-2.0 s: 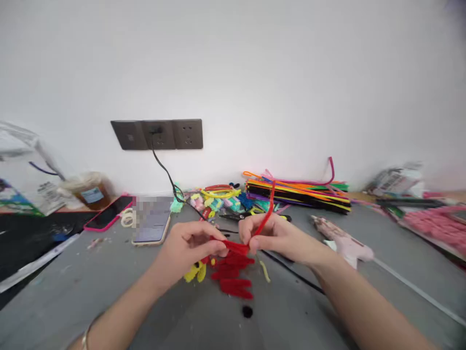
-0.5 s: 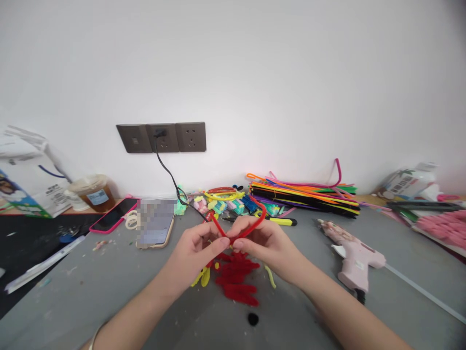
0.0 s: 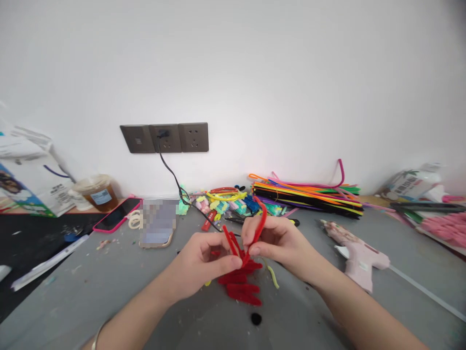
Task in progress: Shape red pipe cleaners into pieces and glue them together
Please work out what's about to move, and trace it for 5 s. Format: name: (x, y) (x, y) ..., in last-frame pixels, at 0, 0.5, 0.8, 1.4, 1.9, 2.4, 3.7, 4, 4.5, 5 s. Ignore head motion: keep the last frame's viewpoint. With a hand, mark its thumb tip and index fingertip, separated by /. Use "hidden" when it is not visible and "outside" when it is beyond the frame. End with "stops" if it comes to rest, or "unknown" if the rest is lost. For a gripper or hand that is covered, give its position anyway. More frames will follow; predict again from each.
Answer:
red pipe cleaner: (249, 251) (256, 270) (256, 271) (251, 228) (251, 225) (251, 232) (257, 240) (262, 249) (266, 256) (258, 232)
left hand: (244, 259)/(240, 265) (263, 334)/(257, 334) (263, 339)/(252, 336) (236, 250)/(235, 232) (231, 243)/(233, 245) (234, 235)/(231, 234) (239, 245)/(229, 233) (250, 285)/(226, 253) (254, 335)/(256, 278) (242, 252)/(246, 259)
right hand: (246, 248)/(249, 246) (252, 284)/(240, 266) (255, 289)/(250, 283) (243, 224)/(251, 234) (238, 224)/(247, 237) (238, 230)/(246, 245) (245, 251)/(245, 248) (251, 274)/(255, 266) (250, 294)/(251, 292) (240, 242)/(244, 244)

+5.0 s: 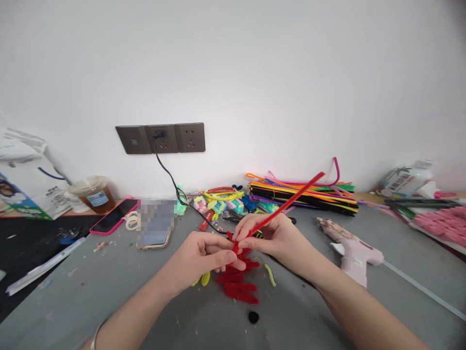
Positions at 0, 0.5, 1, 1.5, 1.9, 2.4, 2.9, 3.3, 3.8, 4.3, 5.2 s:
red pipe cleaner: (253, 231) (252, 228) (248, 227) (255, 225) (265, 257) (269, 255) (258, 220) (251, 217) (243, 222) (243, 223) (249, 241)
left hand: (238, 251)/(242, 258) (238, 254)/(236, 260) (242, 259)/(241, 274) (231, 234)/(230, 237) (234, 238)/(236, 244) (227, 229)/(230, 224) (222, 231)/(220, 225) (230, 238)/(231, 238) (241, 249)/(236, 255) (234, 245)/(239, 245) (212, 237)/(233, 240)
right hand: (236, 242)/(240, 243) (234, 238)/(235, 240) (235, 243)/(239, 235) (235, 231)/(242, 233) (239, 237)/(242, 250) (236, 238)/(238, 246) (241, 218)/(244, 226) (241, 218)/(244, 222) (237, 224)/(245, 231) (236, 224)/(241, 229) (240, 251)/(240, 258)

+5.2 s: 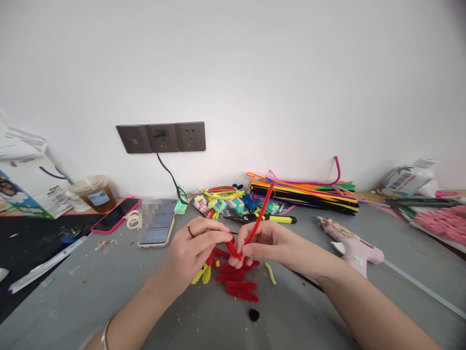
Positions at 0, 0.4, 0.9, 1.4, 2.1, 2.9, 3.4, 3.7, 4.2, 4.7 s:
red pipe cleaner: (250, 239) (250, 237) (249, 228) (243, 218) (245, 217) (244, 223) (245, 221) (249, 217) stops
left hand: (213, 236)/(234, 239) (213, 230)/(229, 214) (222, 224)/(225, 233) (232, 239)/(234, 239) (227, 227)/(221, 230) (215, 216)/(210, 219) (215, 218)/(210, 220) (221, 221)/(216, 218) (226, 228)/(224, 231) (230, 231)/(230, 239)
right hand: (240, 249)/(240, 256) (237, 249)/(235, 252) (235, 234)/(237, 237) (236, 226)/(237, 229) (241, 220)/(245, 224) (230, 236)/(232, 244) (231, 235)/(233, 242) (237, 225)/(237, 229) (234, 228)/(236, 235) (238, 224)/(239, 231)

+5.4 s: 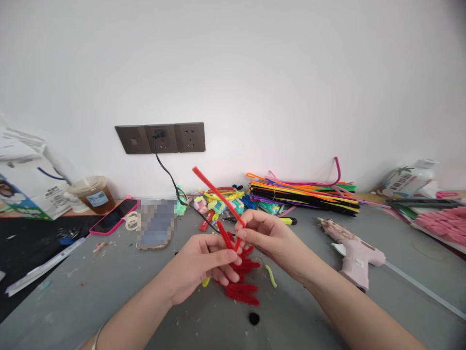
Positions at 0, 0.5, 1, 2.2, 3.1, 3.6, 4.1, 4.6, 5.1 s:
red pipe cleaner: (240, 222) (246, 223) (239, 229) (236, 225) (243, 225) (245, 220) (247, 223) (244, 222) (259, 240)
left hand: (241, 252)/(239, 258) (230, 231)/(224, 245) (239, 248)/(226, 263) (229, 245)/(230, 255) (230, 245)/(230, 264) (223, 242)/(224, 249) (236, 248)/(241, 275) (221, 239)/(223, 247) (226, 229)/(231, 232)
right hand: (237, 231)/(242, 234) (235, 230)/(241, 229) (232, 237)/(239, 236) (230, 230)/(240, 235) (241, 228)/(239, 228) (241, 216)/(248, 229) (241, 232)/(240, 232) (238, 224)/(241, 226) (251, 227)/(253, 238)

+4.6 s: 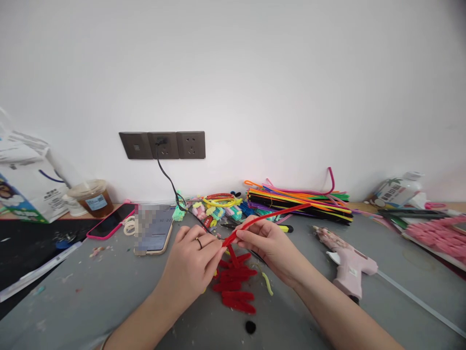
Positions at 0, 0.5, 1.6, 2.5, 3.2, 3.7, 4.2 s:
red pipe cleaner: (242, 228) (256, 247) (246, 244) (249, 278) (244, 250) stops
left hand: (220, 246)/(221, 253) (225, 236)/(229, 238) (219, 236)/(217, 234) (249, 319)/(224, 267) (239, 262)/(230, 259) (238, 261)/(239, 267) (239, 256)/(231, 287)
right hand: (236, 231)/(239, 233) (249, 234)/(250, 245) (230, 241)/(232, 246) (246, 297)/(245, 290) (237, 259)/(244, 255) (235, 251)/(234, 244) (238, 249)/(239, 246)

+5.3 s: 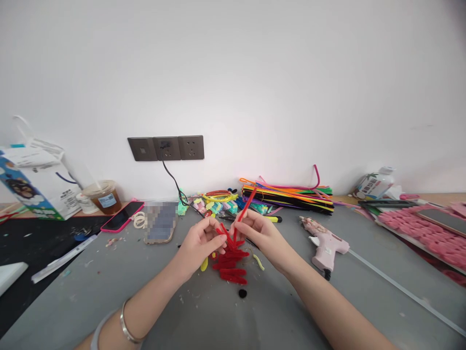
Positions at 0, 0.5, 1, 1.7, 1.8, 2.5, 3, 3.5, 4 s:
red pipe cleaner: (235, 230) (238, 228) (240, 228) (236, 225) (234, 225) (231, 230) (239, 227) (234, 224) (231, 222)
left hand: (229, 233)/(221, 235) (233, 243)/(231, 247) (233, 239)/(230, 245) (235, 241)/(234, 249) (233, 236)/(229, 246) (240, 254)/(235, 261) (219, 220)/(220, 225) (220, 222)/(216, 220) (223, 226)/(221, 225)
right hand: (234, 222)/(238, 227) (237, 218)/(242, 226) (239, 220)/(240, 226) (235, 224)/(233, 228) (235, 224)/(232, 229) (232, 228)/(231, 236) (239, 216)/(236, 222) (228, 228)/(229, 230) (231, 225)/(233, 233)

